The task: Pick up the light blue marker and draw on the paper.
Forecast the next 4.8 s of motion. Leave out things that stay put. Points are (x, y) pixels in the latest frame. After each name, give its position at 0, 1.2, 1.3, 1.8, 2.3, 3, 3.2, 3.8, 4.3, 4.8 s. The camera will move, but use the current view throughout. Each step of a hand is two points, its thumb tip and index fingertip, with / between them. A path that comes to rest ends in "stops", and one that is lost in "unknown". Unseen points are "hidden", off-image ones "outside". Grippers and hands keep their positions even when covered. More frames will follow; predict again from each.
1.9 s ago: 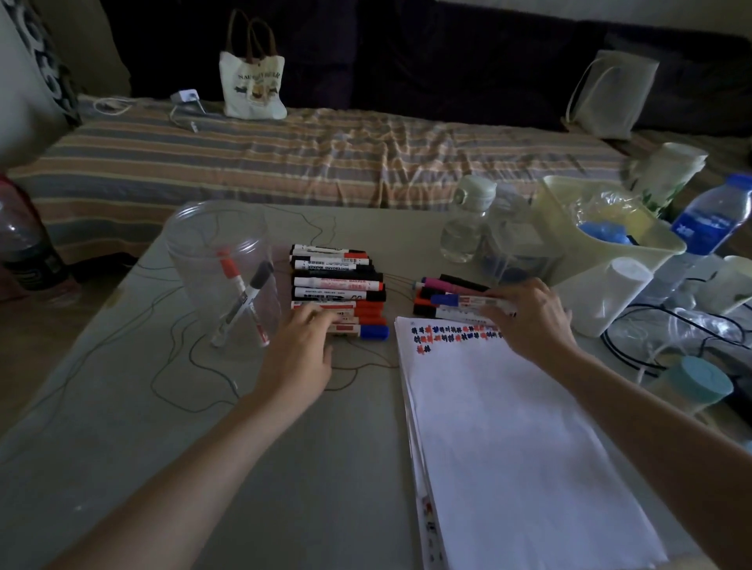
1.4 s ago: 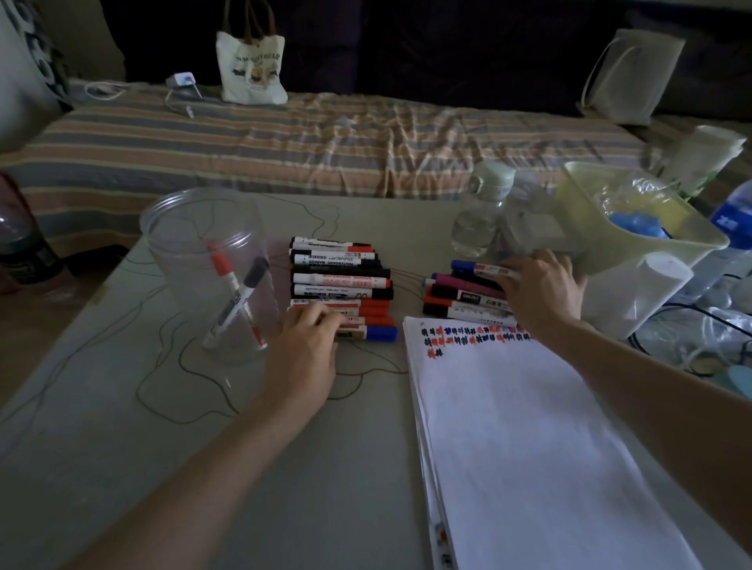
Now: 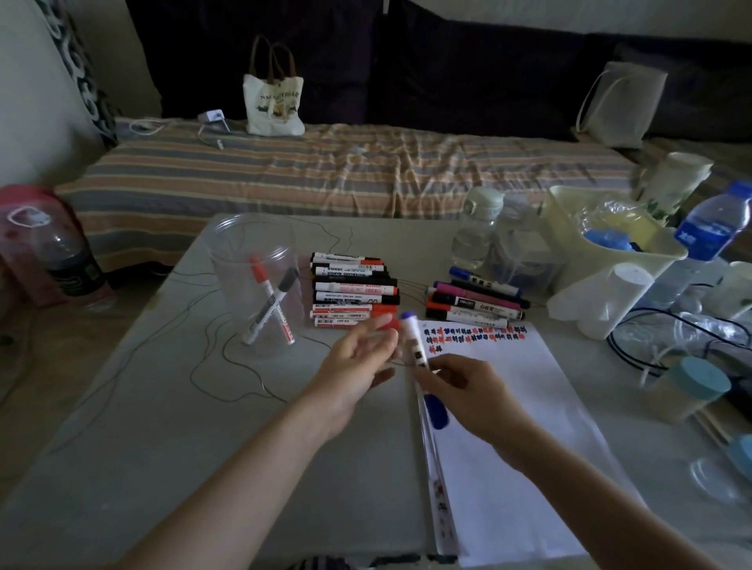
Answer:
light blue whiteboard marker: (423, 369) (428, 369) (429, 375) (448, 400) (457, 389) (499, 336) (514, 322) (489, 327) stops
blue marker cap: (436, 411) (403, 356) (403, 362) (420, 397) (384, 354) (413, 348) (414, 358) stops
left hand: (397, 336)/(399, 322) (404, 338)/(402, 345) (412, 346)/(408, 348) (432, 377)/(419, 400) (379, 334)/(389, 368) (421, 352)/(421, 342) (424, 360)/(421, 348) (435, 368)/(421, 345) stops
right hand: (415, 368)/(415, 377) (424, 372)/(426, 372) (431, 371)/(425, 375) (456, 407)/(452, 388) (461, 395)/(457, 392) (485, 335)/(484, 311) (482, 317)/(473, 331) (457, 332)/(457, 343) stops

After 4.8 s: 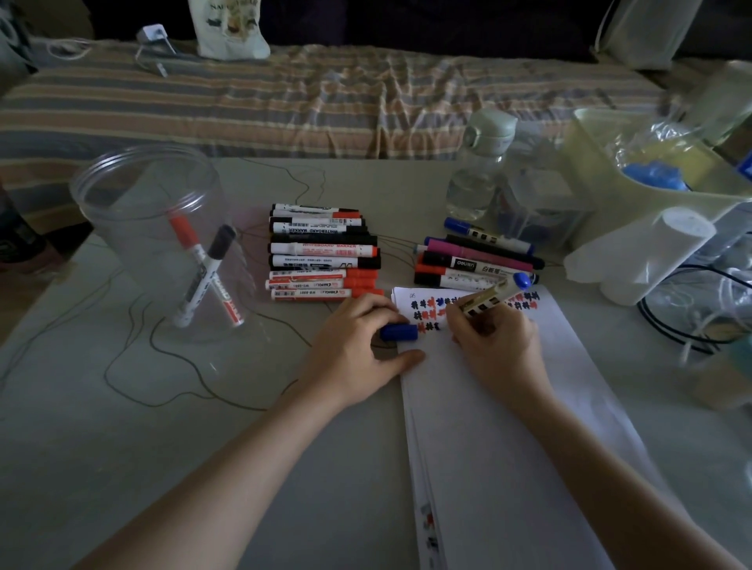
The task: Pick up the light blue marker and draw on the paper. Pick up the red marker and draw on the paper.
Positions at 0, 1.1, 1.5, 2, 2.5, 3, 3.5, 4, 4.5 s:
light blue whiteboard marker: (489, 297) (493, 337) (438, 356) (403, 369) (291, 383) (101, 149) (188, 240) (208, 282) (208, 282)
blue marker cap: (398, 333) (365, 342) (346, 361) (317, 374) (234, 347) (12, 83) (170, 184) (215, 247) (215, 247)
red marker cap: (368, 293) (368, 293) (368, 293) (368, 293) (368, 293) (368, 293) (368, 293) (368, 293) (367, 316)
left hand: (424, 352)/(407, 321) (360, 355)/(364, 343) (336, 379)/(347, 363) (313, 404)/(319, 389) (203, 393)/(187, 334) outside (134, 152)/(111, 136) (305, 359)/(307, 346) (304, 359)/(305, 347)
right hand: (451, 307)/(453, 325) (473, 323)/(438, 341) (410, 364)/(387, 382) (357, 385)/(347, 395) (319, 449)/(322, 426) (195, 281)/(198, 245) (356, 320)/(346, 309) (363, 311)/(351, 283) (325, 303)/(334, 295)

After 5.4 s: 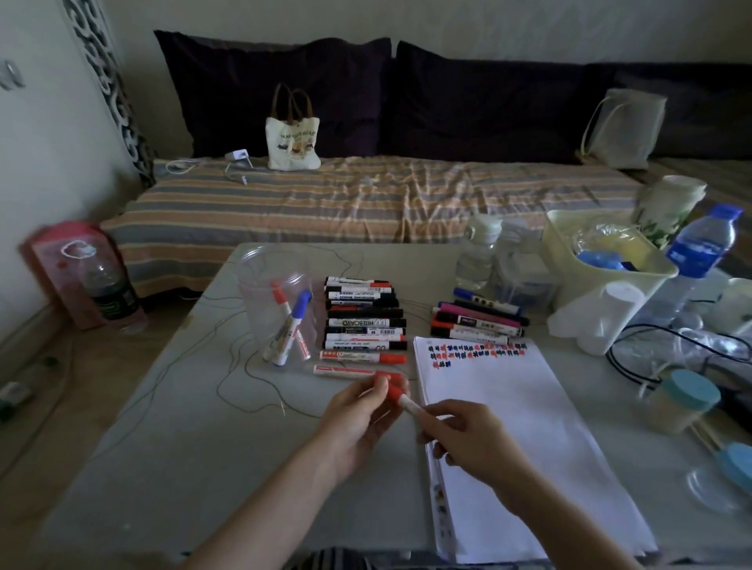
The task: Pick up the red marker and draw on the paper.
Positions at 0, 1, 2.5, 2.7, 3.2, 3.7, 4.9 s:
red and white marker: (414, 409) (470, 381) (491, 349) (495, 349) (493, 350) (511, 348) (469, 385)
red marker cap: (394, 391) (384, 372) (418, 394) (418, 394) (418, 394) (416, 394) (415, 384)
left hand: (389, 381)/(400, 379) (390, 373)/(391, 375) (446, 398)/(441, 376) (447, 397)/(441, 375) (446, 397)/(441, 375) (432, 393)/(437, 370) (396, 378)/(397, 372)
right hand: (415, 408)/(413, 416) (480, 378)/(466, 355) (462, 350)/(467, 374) (465, 350)/(469, 374) (464, 350)/(467, 373) (473, 343)/(474, 367) (441, 377)/(432, 394)

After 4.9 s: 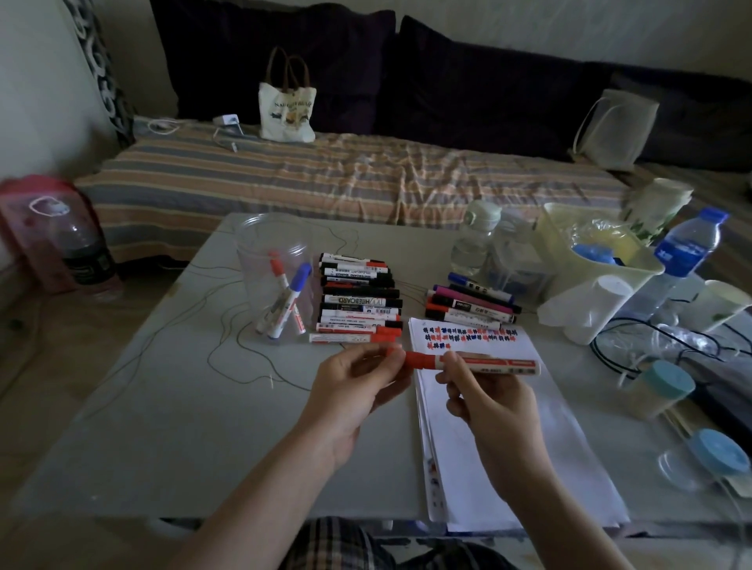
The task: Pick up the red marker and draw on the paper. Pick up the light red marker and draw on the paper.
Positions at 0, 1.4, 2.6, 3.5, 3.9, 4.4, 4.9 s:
red and white marker: (472, 364) (302, 287) (278, 294) stops
red marker cap: (418, 361) (265, 244) (287, 273) stops
light red and white marker: hidden hidden (347, 341) (446, 370) (438, 365) (490, 360) (512, 325)
light red marker cap: hidden hidden hidden (406, 357) (424, 350) (410, 341) (413, 363)
left hand: (401, 354)/(401, 348) (266, 249)/(238, 225) (324, 365)/(325, 362) (398, 353)/(397, 350) (422, 338)/(425, 333) (419, 342)/(418, 338) (439, 364)/(425, 345)
right hand: (448, 354)/(438, 370) (309, 332)/(321, 315) (355, 360)/(356, 335) (443, 367)/(441, 374) (438, 359)/(437, 389) (487, 358)/(473, 341) (481, 313)/(475, 329)

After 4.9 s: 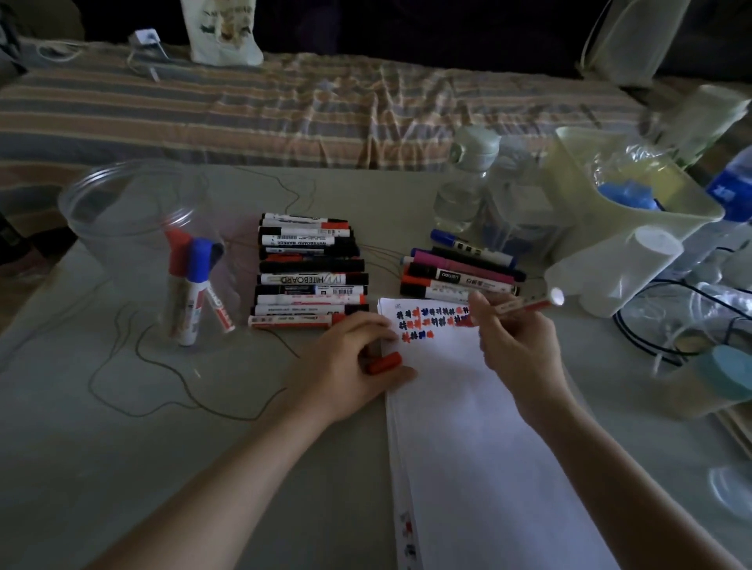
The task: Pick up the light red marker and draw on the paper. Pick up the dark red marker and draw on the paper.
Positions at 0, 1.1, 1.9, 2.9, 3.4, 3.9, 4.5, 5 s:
light red and white marker: (517, 308) (489, 307) (496, 306) (462, 368) (426, 357) (405, 274) (283, 287) (64, 170)
light red marker cap: (383, 363) (382, 364) (383, 364) (319, 358) (350, 355) (318, 273) (206, 270) outside
left hand: (417, 371)/(399, 337) (416, 372)/(399, 338) (415, 373)/(399, 338) (302, 361)/(294, 350) (309, 355)/(308, 350) (279, 256)/(277, 270) (137, 260)/(134, 241) outside
right hand: (475, 295)/(467, 315) (451, 314)/(455, 331) (454, 313)/(455, 325) (419, 366)/(402, 379) (374, 377)/(364, 384) (323, 255)/(320, 288) (302, 294)/(297, 307) (324, 306)/(315, 309)

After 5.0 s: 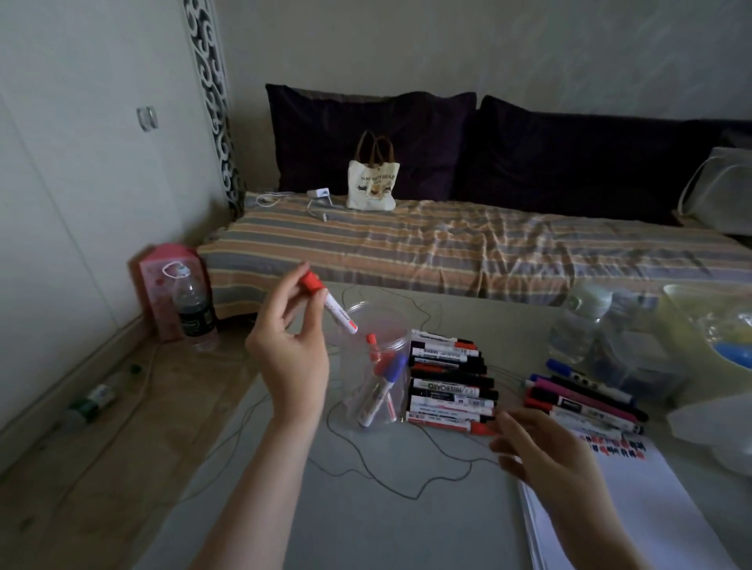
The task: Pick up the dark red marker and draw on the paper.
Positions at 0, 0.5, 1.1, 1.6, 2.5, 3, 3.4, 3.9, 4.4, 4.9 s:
light red and white marker: (331, 303) (372, 387) stops
light red marker cap: (311, 283) (384, 371) stops
dark red and white marker: (448, 423) (448, 423) (435, 460) (535, 456) (645, 486) (686, 461) (635, 448) (630, 447) stops
dark red marker cap: (483, 429) (483, 429) (481, 436) (478, 443) (499, 446) hidden hidden hidden hidden hidden
left hand: (323, 294)/(305, 268) (448, 419)/(448, 406) (436, 512)/(429, 468) (471, 441)/(470, 438) (513, 452)/(516, 448) (557, 495)/(529, 442) (556, 519)/(528, 444) stops
right hand: (499, 416)/(491, 417) (493, 453)/(481, 427) (440, 481)/(446, 462) (522, 452)/(517, 454) (630, 482)/(619, 464) (637, 440)/(626, 450) (587, 445)/(589, 452) (586, 444)/(587, 463) stops

